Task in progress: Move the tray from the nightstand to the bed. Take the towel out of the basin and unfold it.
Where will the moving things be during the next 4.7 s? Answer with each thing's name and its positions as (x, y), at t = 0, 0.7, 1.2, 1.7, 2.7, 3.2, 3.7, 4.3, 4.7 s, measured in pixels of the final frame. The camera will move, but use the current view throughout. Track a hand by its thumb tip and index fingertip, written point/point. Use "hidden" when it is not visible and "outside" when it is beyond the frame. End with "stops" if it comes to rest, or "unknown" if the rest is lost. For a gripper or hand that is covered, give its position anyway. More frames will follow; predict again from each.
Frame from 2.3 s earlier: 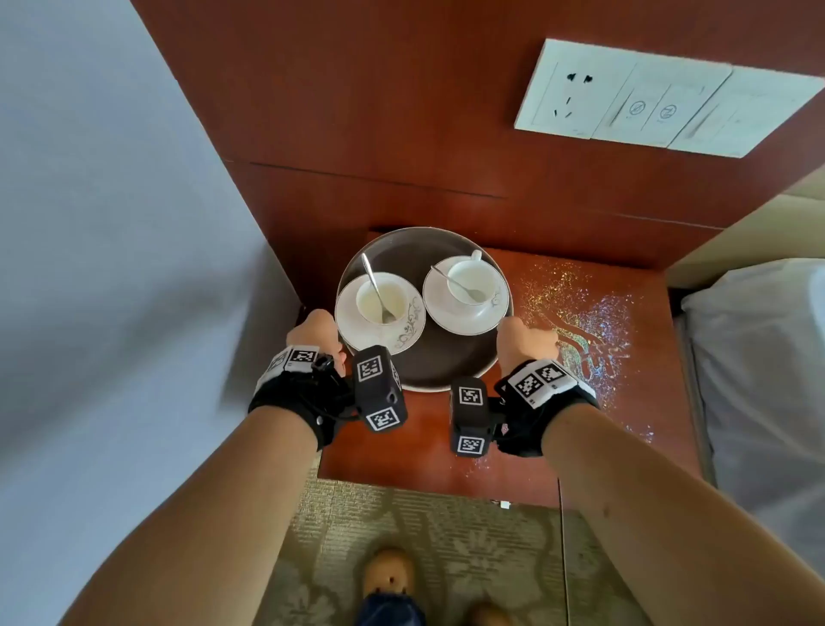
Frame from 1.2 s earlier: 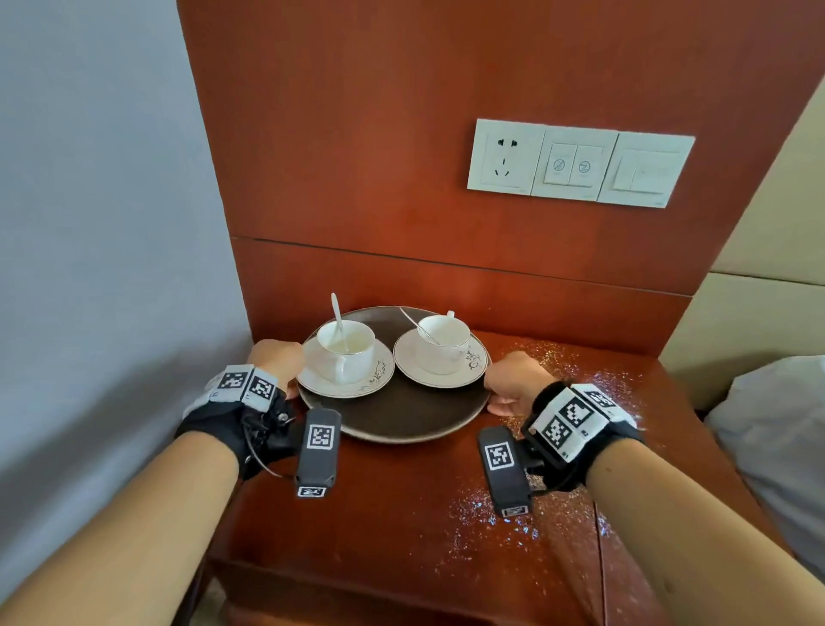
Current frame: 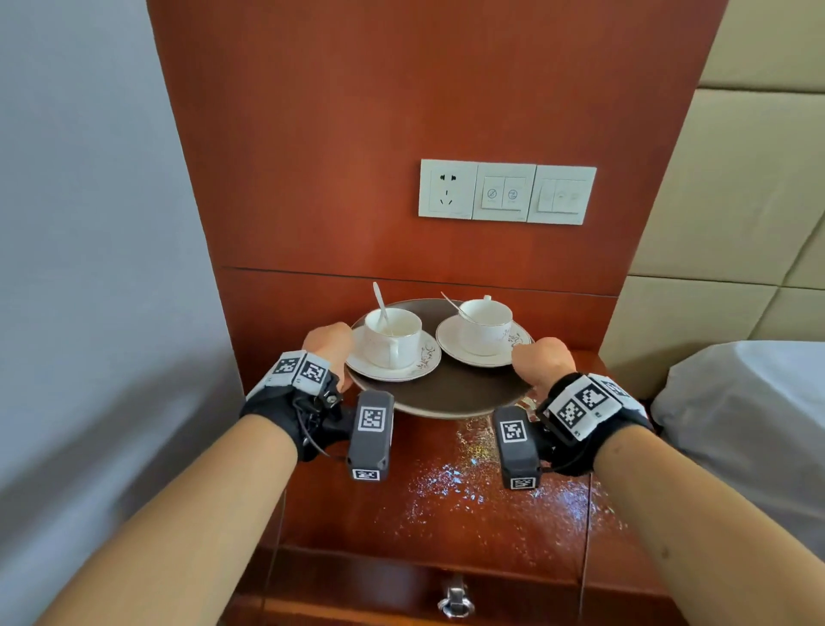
round brown tray with cups and saucers: (438, 361) (552, 371) (644, 370) (824, 432) outside outside outside stops
left hand: (345, 336)/(353, 340) (472, 334)/(464, 338) (574, 313)/(582, 316) (742, 364)/(751, 370) outside outside (817, 385)/outside (529, 336)/(537, 337) (513, 381)/(514, 381)
right hand: (518, 356)/(523, 364) (663, 379)/(665, 385) (791, 394)/(783, 404) outside outside outside outside (674, 357)/(673, 350) (594, 396)/(586, 382)

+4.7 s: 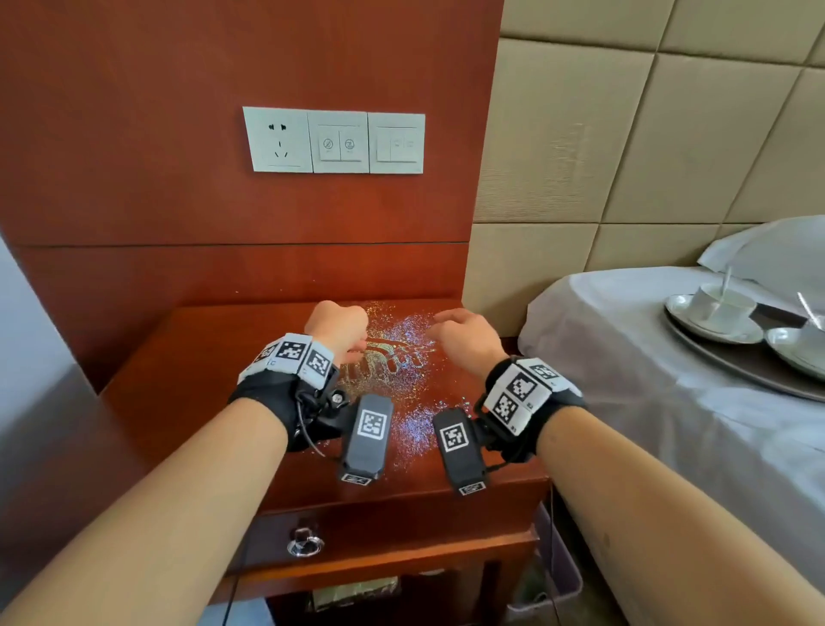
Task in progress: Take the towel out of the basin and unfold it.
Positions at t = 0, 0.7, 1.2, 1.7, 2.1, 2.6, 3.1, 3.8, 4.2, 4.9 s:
gray-brown towel with blue trim: hidden hidden hidden hidden (522, 554) (523, 550) (619, 502) (598, 416) (490, 324) (376, 374)
left hand: (358, 325)/(362, 326) (591, 390)/(596, 401) (618, 498)/(595, 492) (554, 556)/(532, 554) (546, 576)/(536, 563) (547, 580)/(539, 569) (594, 500)/(587, 493) (571, 344)/(586, 342) (421, 273)/(443, 271) (323, 300)/(322, 305)
right hand: (431, 328)/(430, 318) (621, 438)/(620, 446) (630, 513)/(623, 494) (583, 523)/(584, 512) (562, 559)/(556, 537) (569, 563)/(567, 545) (596, 518)/(598, 488) (607, 385)/(601, 391) (504, 271)/(510, 290) (383, 322)/(403, 314)

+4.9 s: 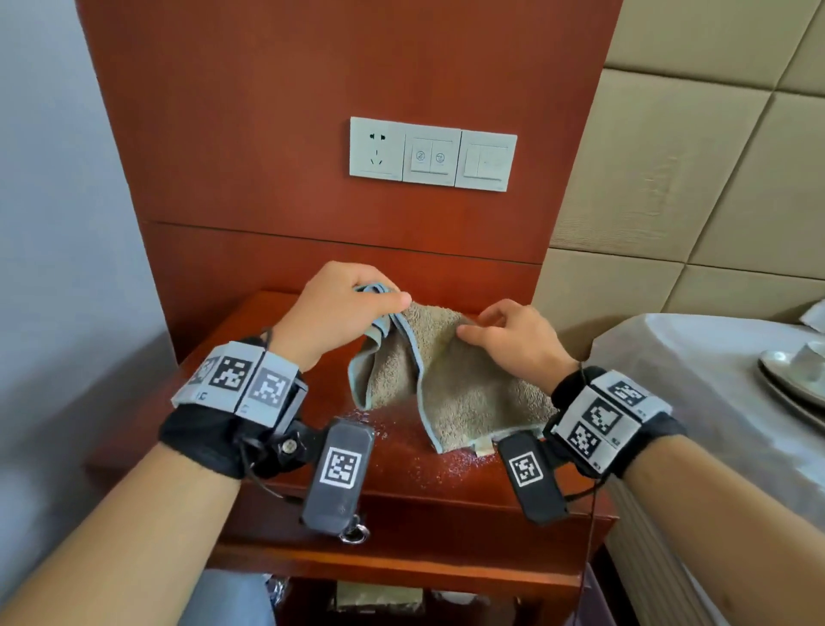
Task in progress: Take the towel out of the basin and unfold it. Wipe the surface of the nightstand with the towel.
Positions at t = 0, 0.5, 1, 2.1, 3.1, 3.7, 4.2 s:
gray-brown towel with blue trim: (445, 374) (395, 403) (407, 388) (419, 376) (415, 358) (415, 390) (410, 394)
left hand: (410, 291)/(407, 297) (376, 364)/(369, 354) (378, 355)/(379, 352) (381, 303)/(371, 308) (400, 365)/(404, 339) (391, 405)/(401, 375) (399, 398)/(389, 400)
right hand: (458, 325)/(476, 322) (393, 442)/(417, 425) (437, 369)/(434, 368) (463, 336)/(459, 339) (424, 356)/(424, 331) (427, 392)/(425, 372) (405, 384)/(413, 355)

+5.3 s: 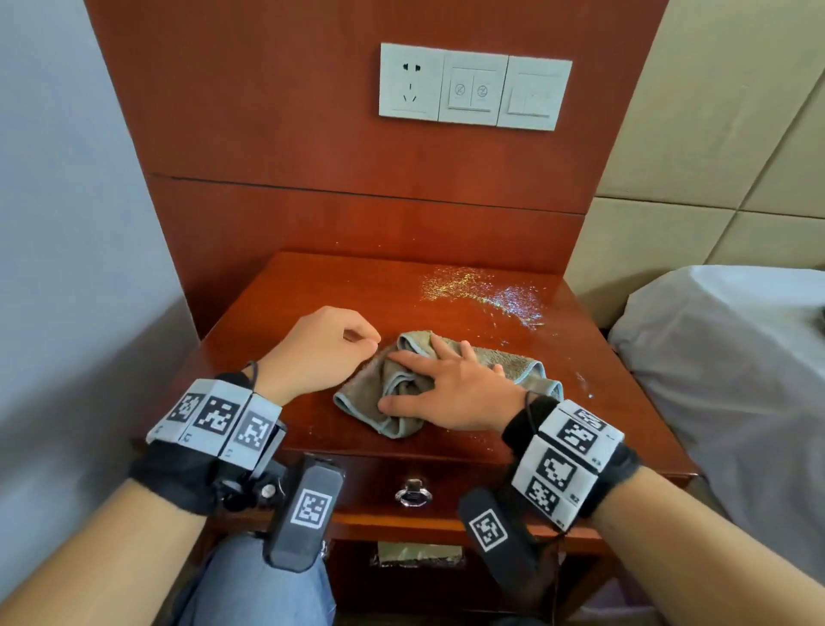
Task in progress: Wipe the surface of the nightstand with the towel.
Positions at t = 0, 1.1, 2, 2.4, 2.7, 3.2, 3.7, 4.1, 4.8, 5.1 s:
gray-brown towel with blue trim: (432, 381) (407, 400) (460, 400) (280, 394) (250, 352) (286, 294) (305, 289) (301, 287) (290, 360) (293, 351)
left hand: (375, 334)/(385, 336) (345, 332)/(361, 330) (344, 305)/(358, 302) (186, 331)/(203, 326) (189, 361)/(212, 347) (254, 346)/(251, 303) (295, 313)/(306, 239) (291, 304)/(283, 291) (284, 392)/(274, 364) (274, 380)/(285, 300)
right hand: (377, 402)/(389, 348) (330, 429)/(343, 370) (390, 425)/(401, 366) (212, 446)/(219, 378) (216, 374)/(224, 331) (266, 309)/(280, 277) (311, 294)/(308, 247) (296, 288)/(297, 263) (288, 367)/(275, 323) (296, 342)/(282, 291)

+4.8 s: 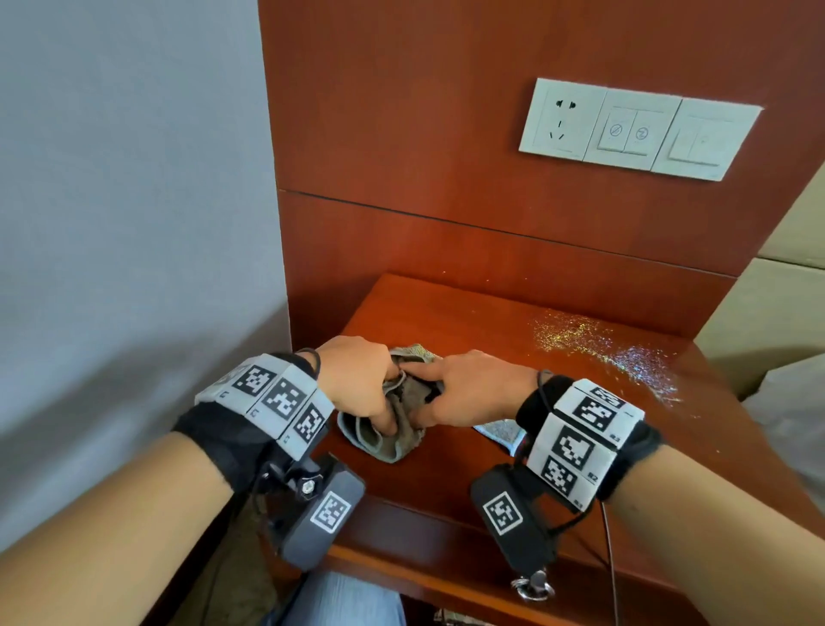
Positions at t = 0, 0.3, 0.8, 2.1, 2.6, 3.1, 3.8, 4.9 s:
gray-brown towel with blue trim: (410, 403) (416, 395) (414, 338) (452, 305) (620, 387) (676, 369) (615, 335) (634, 331)
left hand: (401, 436)/(387, 400) (393, 423)/(404, 334) (392, 327)/(399, 319) (432, 292)/(445, 302) (590, 360)/(593, 366) (645, 351)/(643, 357) (593, 320)/(590, 318) (600, 292)/(613, 300)
right hand: (409, 411)/(394, 357) (423, 387)/(409, 328) (416, 345)/(410, 313) (452, 316)/(455, 300) (638, 395)/(629, 392) (698, 366)/(673, 346) (619, 325)/(598, 314) (662, 322)/(658, 321)

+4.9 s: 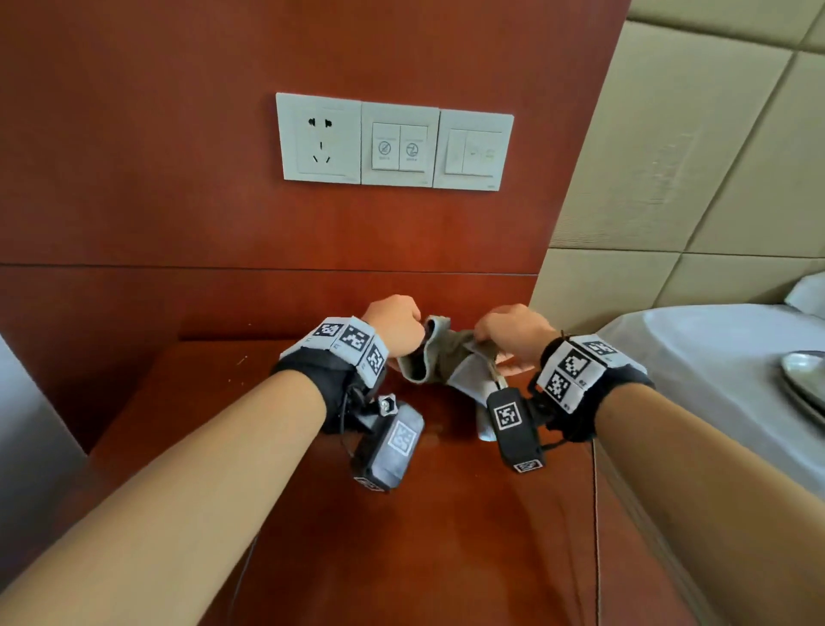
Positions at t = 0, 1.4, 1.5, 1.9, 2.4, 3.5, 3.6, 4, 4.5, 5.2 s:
gray-brown towel with blue trim: (451, 359) (513, 364) (511, 356) (503, 346) (394, 346) (175, 375) (177, 384) (264, 392) (454, 388) (525, 406)
left hand: (409, 327)/(425, 331) (490, 354)/(494, 350) (490, 349)/(493, 343) (488, 341)/(481, 331) (380, 348)/(370, 340) (144, 374)/(135, 375) (141, 379)/(135, 380) (233, 396)/(236, 390) (428, 380)/(429, 372) (500, 398)/(503, 380)
right hand: (476, 342)/(474, 339) (529, 359)/(499, 345) (526, 352)/(498, 336) (514, 341)/(493, 326) (410, 338)/(384, 325) (186, 377)/(189, 367) (186, 386)/(189, 377) (271, 398)/(275, 397) (461, 396)/(449, 385) (534, 414)/(518, 399)

